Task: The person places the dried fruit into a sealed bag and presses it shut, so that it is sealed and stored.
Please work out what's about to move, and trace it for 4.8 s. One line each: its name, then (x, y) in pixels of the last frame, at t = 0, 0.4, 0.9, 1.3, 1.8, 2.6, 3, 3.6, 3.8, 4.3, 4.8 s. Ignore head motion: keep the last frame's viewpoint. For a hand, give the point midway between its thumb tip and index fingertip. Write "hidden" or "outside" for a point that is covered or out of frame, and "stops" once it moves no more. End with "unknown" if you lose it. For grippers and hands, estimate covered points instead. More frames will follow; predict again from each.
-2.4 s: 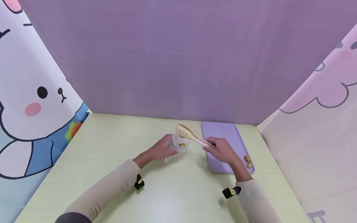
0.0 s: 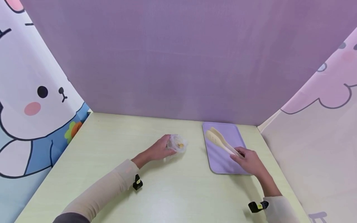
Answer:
cream plastic tongs: (224, 143) (231, 146) (240, 147) (248, 150) (256, 158) (258, 164) (258, 164) (256, 159) (253, 158) (248, 153) (239, 148)
round brown dried fruit: (248, 159) (248, 159) (248, 159) (248, 159) (248, 159) (248, 160) (247, 160) (245, 155) (243, 154) (238, 149) (228, 145)
right hand: (231, 153) (237, 156) (246, 158) (255, 161) (262, 168) (264, 174) (264, 174) (262, 169) (260, 168) (254, 163) (245, 158)

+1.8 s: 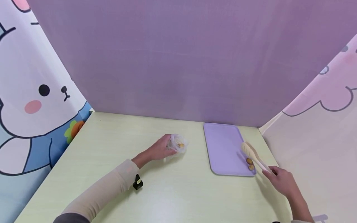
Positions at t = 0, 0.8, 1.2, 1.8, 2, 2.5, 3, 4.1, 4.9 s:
cream plastic tongs: (257, 160) (259, 166) (259, 166) (258, 161) (255, 160) (250, 155) (241, 149) (219, 142) (205, 138)
round brown dried fruit: (249, 161) (249, 161) (248, 161) (246, 157) (244, 156) (239, 150) (230, 146) (208, 140) (193, 137)
right hand: (264, 170) (266, 176) (265, 176) (263, 171) (261, 170) (255, 165) (246, 159) (225, 152) (211, 147)

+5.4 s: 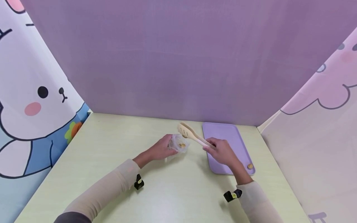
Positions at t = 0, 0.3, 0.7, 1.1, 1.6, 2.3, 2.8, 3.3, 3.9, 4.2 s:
cream plastic tongs: (196, 137) (195, 137) (197, 136) (203, 137) (212, 139) (226, 143) (236, 147) (246, 155) (255, 162) (258, 165)
round brown dried fruit: (185, 136) (186, 144) stops
right hand: (203, 146) (202, 146) (204, 146) (210, 147) (219, 150) (233, 153) (243, 158) (252, 165) (262, 174) (266, 178)

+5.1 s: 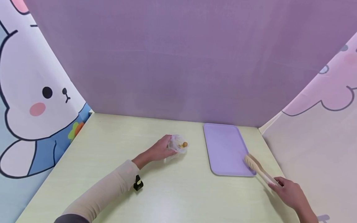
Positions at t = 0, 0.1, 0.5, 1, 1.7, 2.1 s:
cream plastic tongs: (262, 172) (262, 171) (261, 168) (252, 161) (237, 150) (229, 145)
right hand: (269, 183) (270, 184) (268, 180) (259, 173) (243, 161) (235, 155)

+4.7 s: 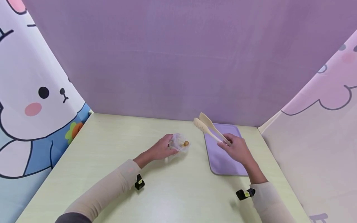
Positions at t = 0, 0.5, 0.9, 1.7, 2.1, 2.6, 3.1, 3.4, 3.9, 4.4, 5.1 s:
cream plastic tongs: (213, 130) (229, 131) (237, 135) (251, 144) (256, 149) (260, 153) (261, 155) (261, 156) (265, 162) stops
right hand: (219, 141) (234, 142) (243, 145) (256, 153) (261, 157) (263, 161) (263, 163) (262, 166) (264, 154) (239, 141) (195, 146)

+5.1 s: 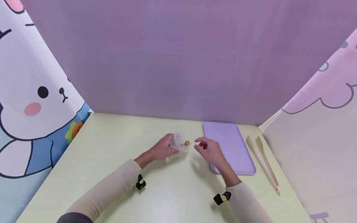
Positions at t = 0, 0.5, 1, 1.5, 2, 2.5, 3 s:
clear zip bag: (180, 144) (178, 143) (179, 143) (181, 143) (185, 145) stops
left hand: (177, 143) (177, 144) (177, 143) (179, 143) (178, 146) (176, 148) (170, 152)
right hand: (194, 145) (182, 149) (185, 144) (188, 140) (192, 137) (193, 136) (200, 135)

